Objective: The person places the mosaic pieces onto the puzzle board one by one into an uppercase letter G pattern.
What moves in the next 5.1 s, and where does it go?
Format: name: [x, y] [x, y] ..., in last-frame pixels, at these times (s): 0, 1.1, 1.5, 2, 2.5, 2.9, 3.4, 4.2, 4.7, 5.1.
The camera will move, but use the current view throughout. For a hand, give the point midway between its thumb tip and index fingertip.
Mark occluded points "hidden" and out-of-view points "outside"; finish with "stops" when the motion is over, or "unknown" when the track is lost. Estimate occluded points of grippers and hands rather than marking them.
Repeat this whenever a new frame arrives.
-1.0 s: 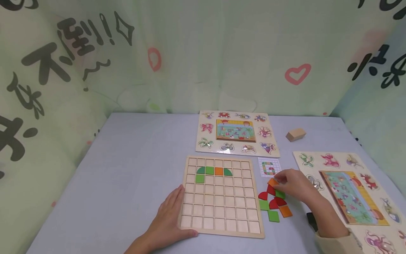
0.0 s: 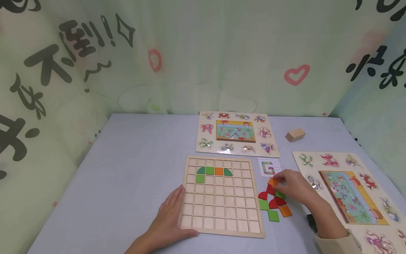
orange square tile: [273, 182] [233, 177] [212, 180] [205, 188] [200, 188] stops
right hand: [276, 183] [236, 177] [217, 180] [211, 188] [206, 188] [205, 188] [223, 183] [278, 188] [284, 194] [284, 195]

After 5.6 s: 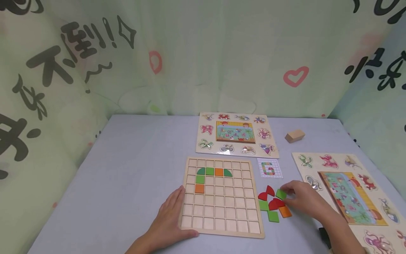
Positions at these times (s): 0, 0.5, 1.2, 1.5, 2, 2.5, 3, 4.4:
green square tile: [281, 194] [259, 188] [207, 192] [205, 199] [200, 199] stops
right hand: [284, 196] [262, 188] [213, 193] [212, 199] [207, 198] [204, 199] [225, 193] [268, 192]

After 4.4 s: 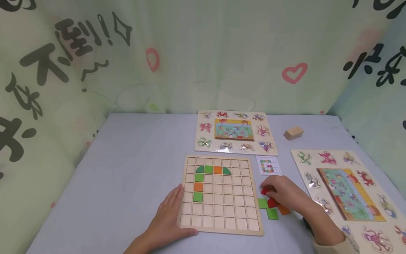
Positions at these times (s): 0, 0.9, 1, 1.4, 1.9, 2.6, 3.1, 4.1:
red quarter-circle tile: [265, 191] [267, 190] [266, 190] [266, 189] [239, 192] [200, 207] stops
right hand: [267, 190] [268, 194] [267, 193] [268, 191] [239, 194] [205, 208] [205, 211] [204, 207]

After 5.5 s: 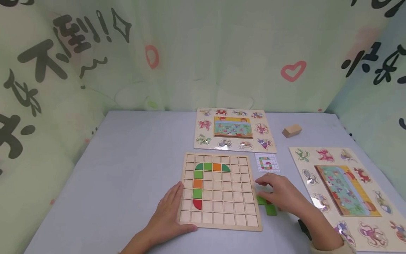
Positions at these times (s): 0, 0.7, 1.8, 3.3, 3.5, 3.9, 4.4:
green square tile: [262, 200] [262, 198] [231, 199] [208, 205] stops
right hand: [260, 187] [265, 199] [235, 200] [211, 205] [211, 205] [214, 203] [245, 197]

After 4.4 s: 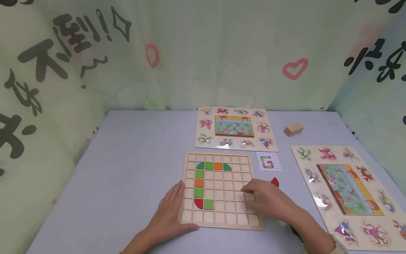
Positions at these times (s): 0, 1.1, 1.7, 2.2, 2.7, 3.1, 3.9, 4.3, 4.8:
orange square tile: hidden [284, 204] [284, 206] [286, 203] [252, 199] [229, 205] [219, 205] stops
right hand: [247, 196] [287, 204] [288, 206] [289, 204] [256, 200] [233, 206] [224, 204] [234, 203] [267, 198]

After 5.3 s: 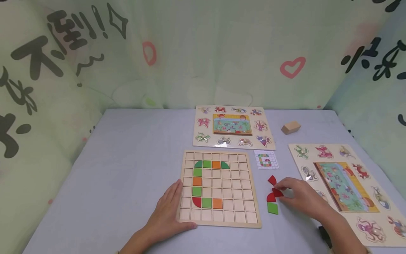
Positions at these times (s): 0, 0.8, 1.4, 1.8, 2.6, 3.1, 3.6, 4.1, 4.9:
red quarter-circle tile: [277, 193] [277, 191] [282, 195] [283, 196] [256, 190] [232, 201] [230, 203] stops
right hand: [278, 193] [277, 192] [283, 194] [282, 198] [255, 193] [231, 202] [232, 204] [231, 203] [259, 184]

